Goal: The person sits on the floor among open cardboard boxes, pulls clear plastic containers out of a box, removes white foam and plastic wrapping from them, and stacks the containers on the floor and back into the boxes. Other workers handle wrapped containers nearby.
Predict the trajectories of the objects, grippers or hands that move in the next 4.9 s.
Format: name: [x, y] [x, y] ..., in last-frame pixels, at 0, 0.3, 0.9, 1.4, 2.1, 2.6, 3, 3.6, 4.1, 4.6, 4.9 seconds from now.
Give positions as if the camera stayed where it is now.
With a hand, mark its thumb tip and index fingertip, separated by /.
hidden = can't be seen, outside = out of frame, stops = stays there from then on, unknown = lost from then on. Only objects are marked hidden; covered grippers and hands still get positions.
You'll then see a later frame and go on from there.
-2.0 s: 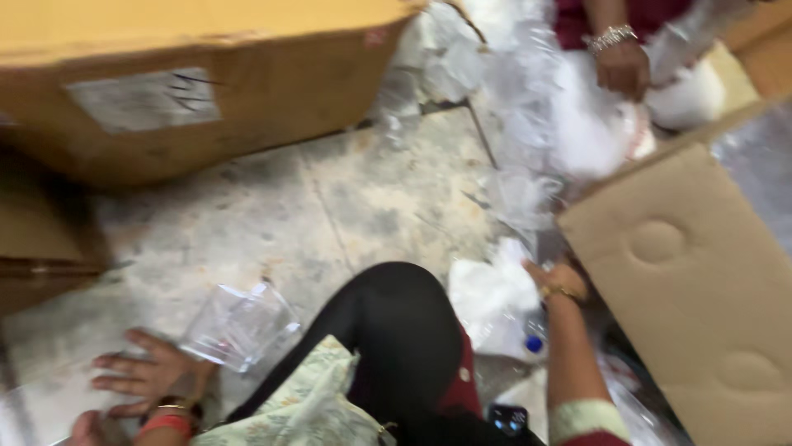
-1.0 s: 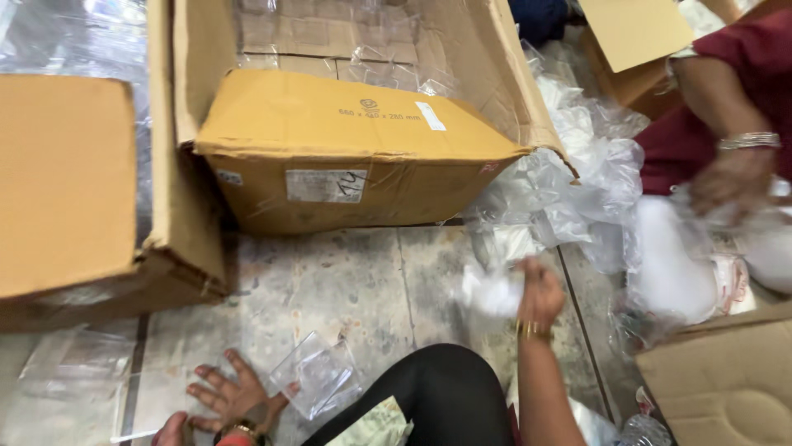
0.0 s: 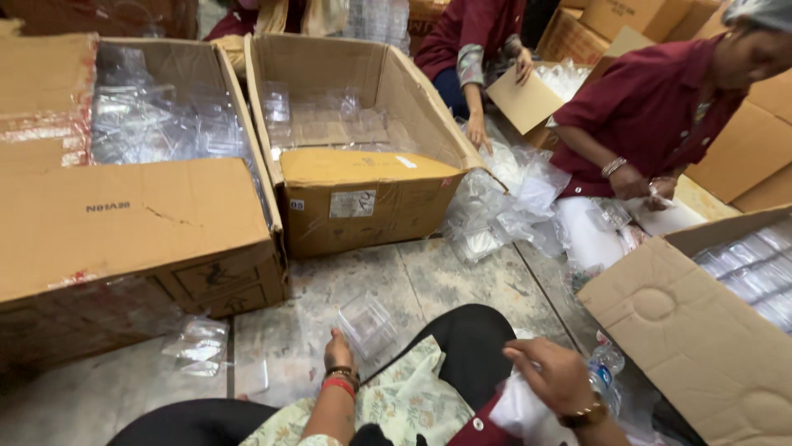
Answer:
bundle of thin white plastic bags: [522, 403] [436, 359] [407, 360] [394, 367] [436, 348] [426, 337] [405, 349] [383, 350] [391, 353] [382, 357] [383, 360]
clear plastic container: [366, 325] [366, 325] [366, 325] [366, 325] [366, 325] [366, 325] [366, 325] [366, 325] [366, 325] [348, 314] [349, 311]
left hand: [323, 318]/[335, 328] [338, 335]/[346, 348] [381, 356]/[367, 364] [354, 393]/[337, 406] [366, 328]/[355, 316] [366, 338]/[351, 315] [366, 327]/[346, 306] [349, 319]/[338, 300] [318, 315]/[315, 301] [329, 330]/[316, 320] [327, 323]/[321, 311]
right hand: [511, 354]/[511, 344] [381, 300]/[400, 302] [354, 327]/[383, 326] [345, 315]/[364, 339] [360, 293]/[371, 293] [374, 288]/[364, 311] [365, 304]/[371, 308] [368, 305]/[366, 314] [388, 328]/[385, 331] [373, 306]/[373, 303] [377, 311]/[370, 307]

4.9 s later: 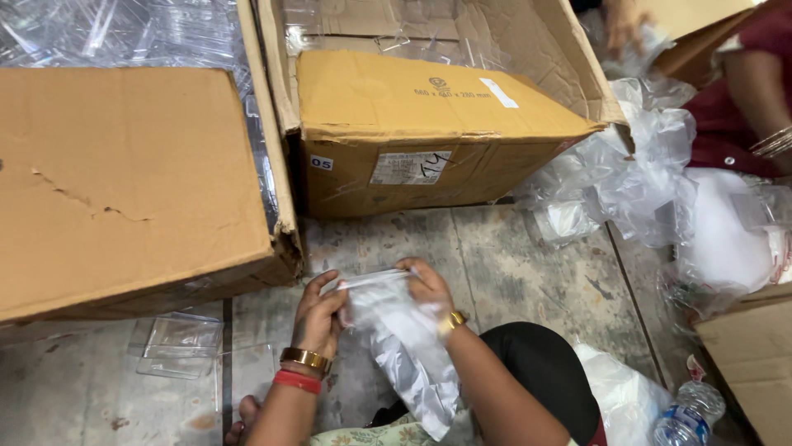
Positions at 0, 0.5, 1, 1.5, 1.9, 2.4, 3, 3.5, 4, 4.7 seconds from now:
bundle of thin white plastic bags: [406, 347] [402, 349] [485, 314] [467, 286] [382, 334] [377, 350] [374, 346] [384, 360] [369, 333] [383, 351]
clear plastic container: [375, 301] [369, 312] [476, 256] hidden hidden hidden hidden hidden hidden hidden
clear plastic container: hidden hidden [365, 333] [365, 333] hidden hidden hidden [369, 337] [365, 346] [359, 311]
left hand: [342, 294]/[336, 274] [324, 293]/[323, 283] [336, 300]/[312, 273] [344, 296]/[331, 268] [368, 310]/[358, 289] [356, 311]/[353, 286] [342, 289]/[341, 274] [339, 310]/[339, 285] [331, 301]/[330, 283] [319, 285]/[313, 280]
right hand: [406, 283]/[397, 277] [400, 298]/[392, 287] [510, 261]/[497, 263] [487, 238]/[479, 239] [408, 284]/[395, 283] [389, 290]/[386, 292] [400, 291]/[391, 305] [401, 319]/[408, 310] [394, 299]/[381, 285] [386, 293]/[386, 300]

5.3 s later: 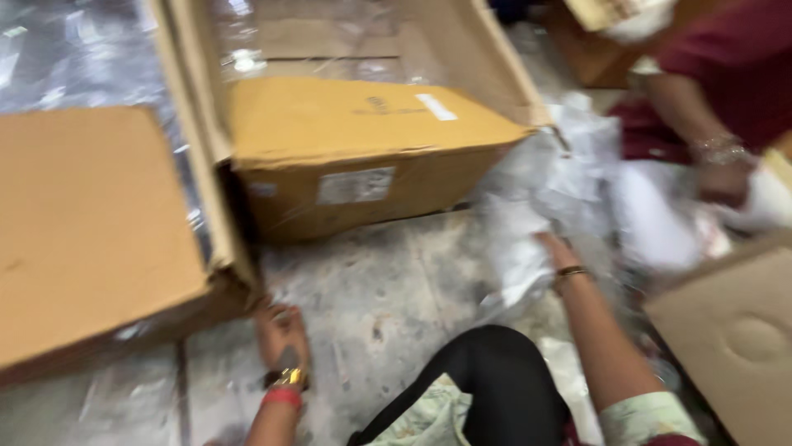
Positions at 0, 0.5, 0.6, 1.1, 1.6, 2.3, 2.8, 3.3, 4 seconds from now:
bundle of thin white plastic bags: [520, 260] [458, 282] [423, 314] [386, 384] [352, 339] [363, 322] [366, 362] [366, 373] [360, 362]
clear plastic container: [130, 387] [130, 387] [130, 387] [130, 387] [130, 387] [332, 348] hidden hidden [335, 356]
left hand: [294, 308]/[275, 298] [368, 305]/[334, 272] [418, 342]/[376, 274] [354, 425]/[350, 398] [263, 396]/[241, 352] [324, 339]/[312, 319] [353, 338]/[342, 316] [314, 318]/[313, 301] [303, 352]/[290, 338]
right hand: [537, 230]/[532, 241] [472, 232]/[466, 241] [435, 269]/[422, 273] [432, 325]/[414, 323] [397, 291]/[388, 281] [371, 293]/[372, 292] [364, 327]/[359, 327] [395, 316]/[376, 330] [349, 316]/[354, 303]

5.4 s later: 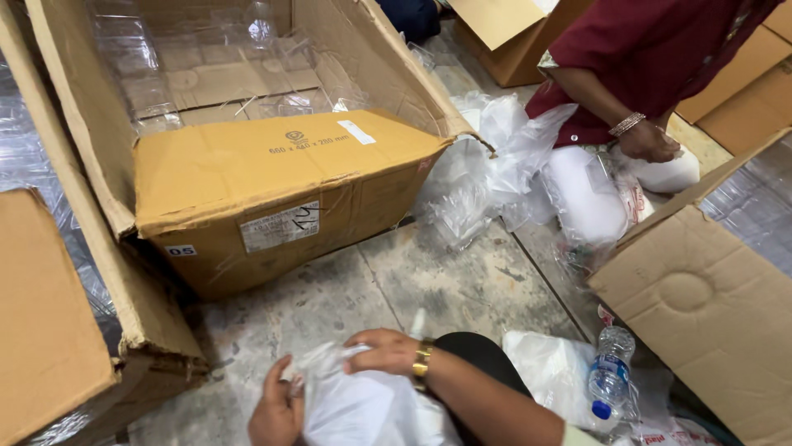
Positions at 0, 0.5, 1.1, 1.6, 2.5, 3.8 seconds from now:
bundle of thin white plastic bags: [365, 406] [416, 336] [336, 374] [343, 435] [524, 365] hidden
clear plastic container: [328, 372] [388, 291] hidden hidden hidden hidden
left hand: [296, 379]/[283, 359] [270, 382]/[240, 370] [350, 403]/[293, 354] [335, 429]/[319, 384] [506, 366]/[507, 349] [575, 340]/[533, 321]
right hand: [345, 369]/[346, 347] [423, 272]/[410, 277] [357, 331]/[349, 326] [375, 426]/[365, 406] [538, 366]/[544, 357] [528, 381]/[540, 365]

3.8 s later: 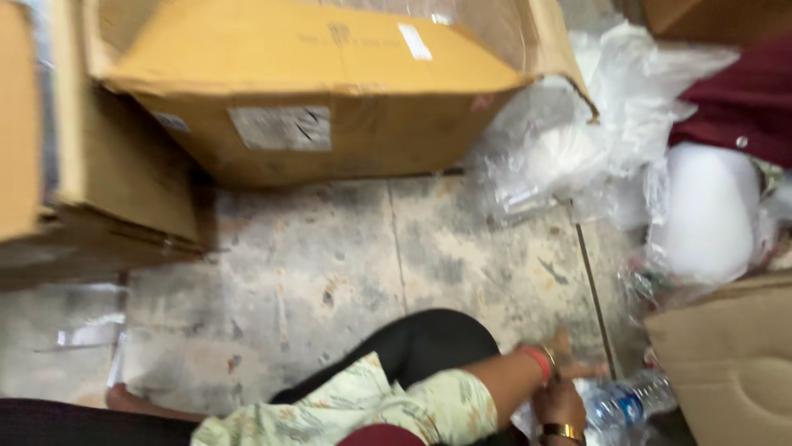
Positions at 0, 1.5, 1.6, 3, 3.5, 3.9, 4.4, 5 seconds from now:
open cardboard box marked 14: [328, 74] outside outside [281, 32] [328, 38] [326, 25] [341, 38] [353, 47]
clear plastic container: hidden hidden hidden hidden [313, 88] [313, 88] [311, 95] [261, 208]
left hand: [602, 372]/[564, 329] [188, 210]/[187, 187] [190, 206]/[187, 186] [181, 235]/[122, 180] [257, 241]/[263, 195] [286, 261]/[266, 222] [318, 106]/[326, 53] [353, 48]/outside
right hand: [531, 384]/[552, 375] [264, 56]/[290, 40] [264, 56]/[288, 33] [283, 314]/[291, 282] [374, 180]/[408, 115] [353, 180]/[386, 133] [349, 141]/[383, 149] [358, 141]/[371, 137]

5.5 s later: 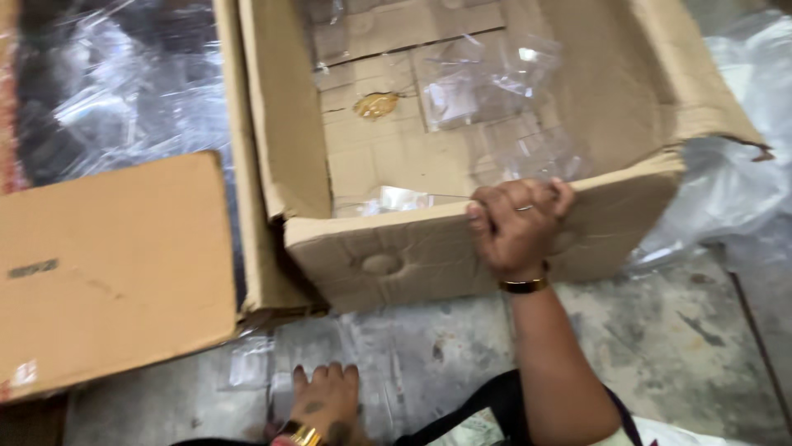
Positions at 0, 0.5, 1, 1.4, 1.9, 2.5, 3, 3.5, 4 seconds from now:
open cardboard box marked 14: [452, 136] [450, 108] [437, 124] [429, 124] [426, 126] [434, 124] [461, 136] [439, 83] [420, 101]
clear plastic container: [406, 198] [406, 198] [394, 243] [393, 247] [393, 246] [405, 173] [339, 392] hidden hidden
clear plastic container: hidden hidden [459, 195] [459, 195] [459, 195] [459, 195] [459, 195] [447, 183] [439, 176]
left hand: [350, 410]/[349, 373] [385, 253]/[416, 219] [417, 249]/[431, 215] [424, 248]/[438, 218] [424, 253]/[428, 221] [424, 150]/[429, 146] [316, 412]/[334, 400] [463, 174]/[464, 138] [460, 228]/[446, 206]
right hand: [469, 203]/[476, 199] [492, 214]/[481, 216] [488, 228]/[478, 226] [485, 225]/[476, 223] [481, 226]/[476, 222] [476, 221]/[475, 216] [476, 207]/[477, 203] [479, 217]/[476, 211] [475, 231]/[475, 225]

